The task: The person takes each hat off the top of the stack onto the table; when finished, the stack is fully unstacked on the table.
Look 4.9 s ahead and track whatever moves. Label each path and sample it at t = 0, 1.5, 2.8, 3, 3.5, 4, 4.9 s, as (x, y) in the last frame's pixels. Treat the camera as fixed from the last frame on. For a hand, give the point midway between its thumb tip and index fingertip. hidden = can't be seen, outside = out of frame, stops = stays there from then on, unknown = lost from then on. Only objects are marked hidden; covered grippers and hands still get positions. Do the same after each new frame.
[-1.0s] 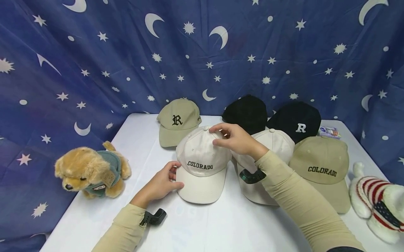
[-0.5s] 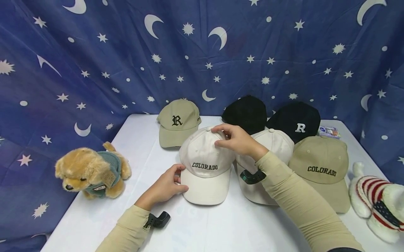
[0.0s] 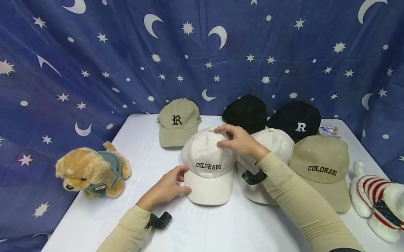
khaki cap with black letter R: (178, 122) (178, 122) (178, 122) (177, 122) (177, 123) (179, 122) (194, 121)
left hand: (189, 179) (187, 172) (167, 134) (165, 131) (164, 128) (167, 126) (181, 125)

